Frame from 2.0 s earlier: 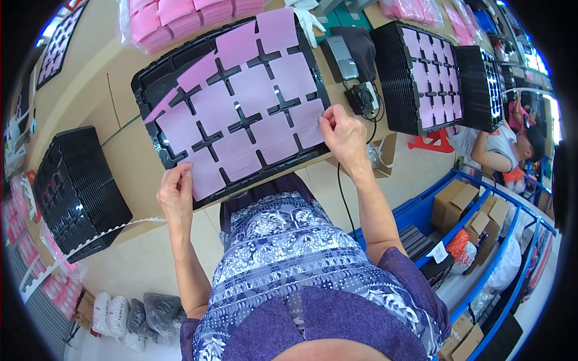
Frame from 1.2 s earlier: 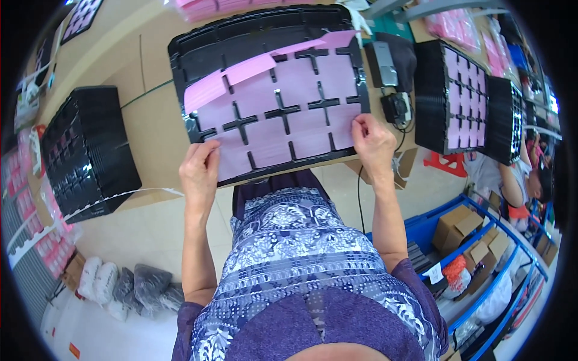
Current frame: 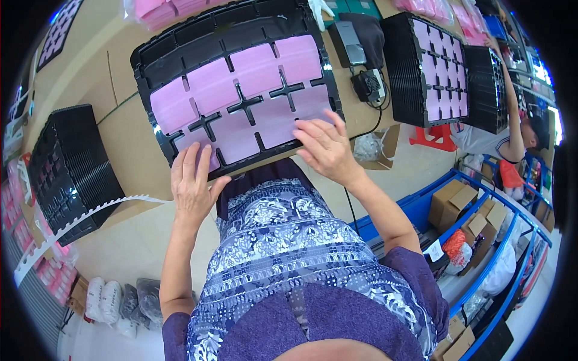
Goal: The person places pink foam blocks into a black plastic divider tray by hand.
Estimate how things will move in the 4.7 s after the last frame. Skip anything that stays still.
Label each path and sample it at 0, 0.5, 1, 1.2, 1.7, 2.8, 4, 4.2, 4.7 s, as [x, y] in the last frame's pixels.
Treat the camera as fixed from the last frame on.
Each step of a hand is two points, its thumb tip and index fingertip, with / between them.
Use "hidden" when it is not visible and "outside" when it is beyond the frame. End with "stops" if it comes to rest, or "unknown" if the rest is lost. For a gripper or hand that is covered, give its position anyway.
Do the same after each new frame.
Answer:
pink slotted foam sheet: [242, 99] [242, 102] [241, 100] [239, 92] [236, 81] [241, 86] [236, 78] stops
left hand: [226, 178]/[207, 147] [244, 180]/[236, 158] [201, 132]/[192, 109] [200, 109]/[181, 78] [235, 77]/[225, 45] [173, 80]/[171, 65] [215, 144]/[211, 127] [252, 134]/[255, 119] [297, 136]/[308, 114]
right hand: [300, 150]/[299, 133] [284, 159]/[281, 144] [279, 78]/[277, 56] [269, 60]/[270, 32] [269, 59]/[269, 41] [293, 41]/[289, 23] [323, 120]/[334, 123] [322, 117]/[331, 120] [328, 117]/[336, 119]

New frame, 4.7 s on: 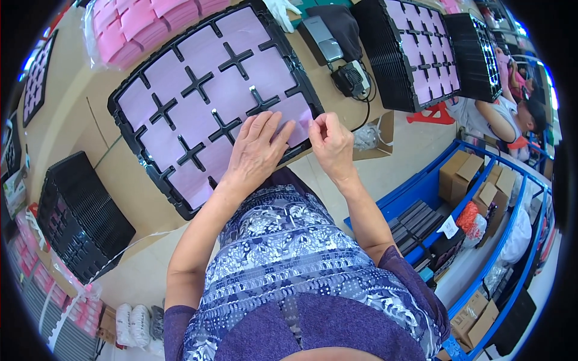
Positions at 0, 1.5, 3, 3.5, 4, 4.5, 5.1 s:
left hand: [284, 148]/[290, 124] [222, 197]/[198, 176] [190, 179]/[181, 176] [182, 185]/[166, 180] [179, 194]/[170, 183] [185, 191]/[177, 180] [184, 191]/[179, 180]
right hand: [312, 123]/[320, 124] [289, 166]/[285, 139] [299, 126]/[292, 121] [305, 125]/[297, 120] [306, 116]/[302, 106] [299, 107]/[298, 101] [296, 117]/[298, 98]

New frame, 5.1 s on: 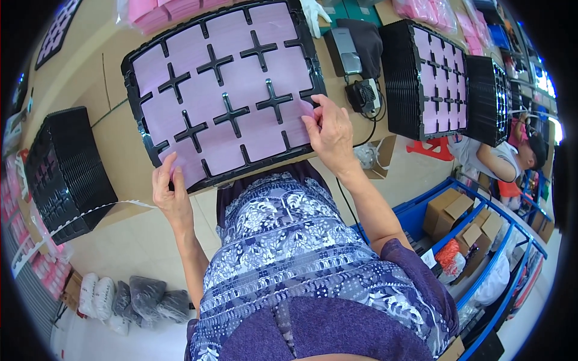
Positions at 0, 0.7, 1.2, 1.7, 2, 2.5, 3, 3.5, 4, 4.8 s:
left hand: [176, 169]/[174, 156] [176, 167]/[176, 158] [177, 167]/[175, 158] [211, 188]/[190, 162] [224, 186]/[194, 157] [200, 119]/[167, 98] [176, 112]/[169, 96] [177, 112]/[167, 97] [178, 112]/[168, 95] [181, 111]/[172, 90]
right hand: [305, 119]/[312, 102] [309, 115]/[316, 96] [315, 113]/[319, 96] [309, 159]/[309, 124] [304, 157]/[304, 121] [272, 71]/[270, 53] [161, 53]/[161, 51] [160, 57]/[159, 55] [157, 61]/[155, 55] [156, 60]/[155, 56]

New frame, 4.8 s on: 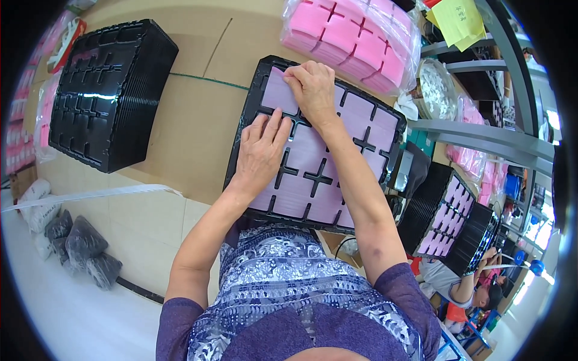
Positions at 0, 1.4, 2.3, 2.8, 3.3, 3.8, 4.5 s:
pink slotted foam sheet: [319, 150] [317, 152] [314, 146] [426, 227] [437, 212] [442, 214] [448, 218]
black plastic divider tray: [318, 150] [318, 150] [318, 146] [425, 225] [436, 211] [440, 213] [446, 218]
long white strip of adhesive tabs: [81, 195] [81, 195] [81, 195] [81, 195] [81, 195] [81, 195] [145, 121]
left hand: [278, 140]/[285, 119] [290, 105]/[294, 84] [225, 143]/[213, 132] [403, 225]/[417, 207] [420, 218]/[430, 202] [398, 223]/[414, 205] [175, 139]/[183, 140]
right hand: [286, 79]/[288, 75] [388, 145]/[383, 129] [386, 188]/[403, 183] [440, 244]/[443, 242] [455, 225]/[460, 221] [462, 219]/[466, 214] [220, 157]/[217, 152]

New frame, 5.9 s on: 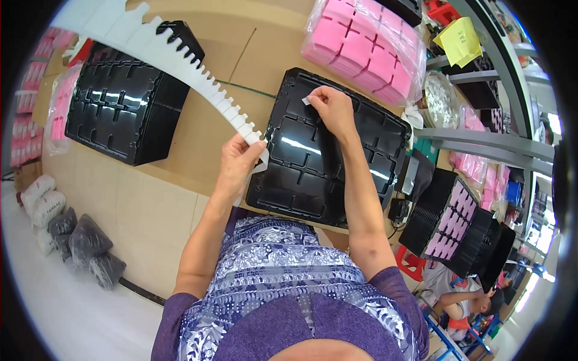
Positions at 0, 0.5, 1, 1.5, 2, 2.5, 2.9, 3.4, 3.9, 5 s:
long white strip of adhesive tabs: [181, 69] [183, 78] [182, 95] [199, 60] [195, 64] [198, 67] [202, 59] [186, 84] [187, 101] [213, 110]
small white adhesive tab: [307, 101] [306, 101] [305, 103] [306, 102] [308, 103] [332, 96] hidden hidden hidden hidden
small white adhesive tab: hidden hidden hidden hidden hidden hidden hidden [283, 144] [317, 151] [384, 137]
left hand: [264, 143]/[263, 141] [273, 144]/[272, 142] [278, 145]/[277, 145] [279, 143]/[278, 144] [279, 143]/[279, 143] [278, 143]/[279, 143] [279, 143]/[281, 139] [280, 139]/[282, 143] [269, 137]/[271, 139] [268, 144]/[268, 148]
right hand: [310, 98]/[312, 98] [311, 99]/[316, 99] [308, 100]/[316, 97] [313, 97]/[320, 97] [317, 99]/[320, 100] [335, 95]/[337, 98] [303, 138]/[293, 135] [290, 146]/[293, 144] [324, 150]/[326, 151] [388, 137]/[390, 140]

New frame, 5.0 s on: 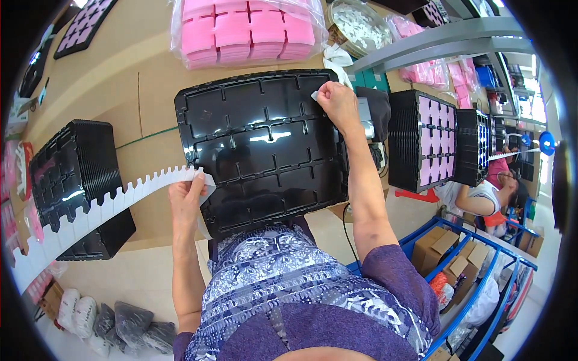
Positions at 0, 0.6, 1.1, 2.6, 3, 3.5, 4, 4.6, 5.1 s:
long white strip of adhesive tabs: [113, 206] [113, 202] [114, 208] [112, 204] [109, 192] [112, 182] [138, 261] [140, 232] [147, 217]
small white adhesive tab: [315, 96] [315, 95] [313, 100] [324, 134] hidden hidden hidden hidden hidden
small white adhesive tab: hidden hidden hidden hidden hidden [241, 196] [326, 174] [324, 172] hidden
left hand: [201, 174]/[204, 176] [201, 175]/[204, 177] [199, 174]/[201, 176] [199, 178]/[198, 175] [226, 176]/[232, 173] [233, 188]/[239, 190] [246, 249]/[243, 253] [241, 211]/[242, 212] [250, 221]/[251, 221]
right hand: [319, 93]/[323, 94] [319, 93]/[324, 94] [320, 101]/[322, 100] [325, 133]/[328, 134] [253, 166]/[250, 164] [253, 208]/[258, 211] [327, 175]/[332, 174] [330, 169]/[334, 170] [323, 179]/[328, 179]

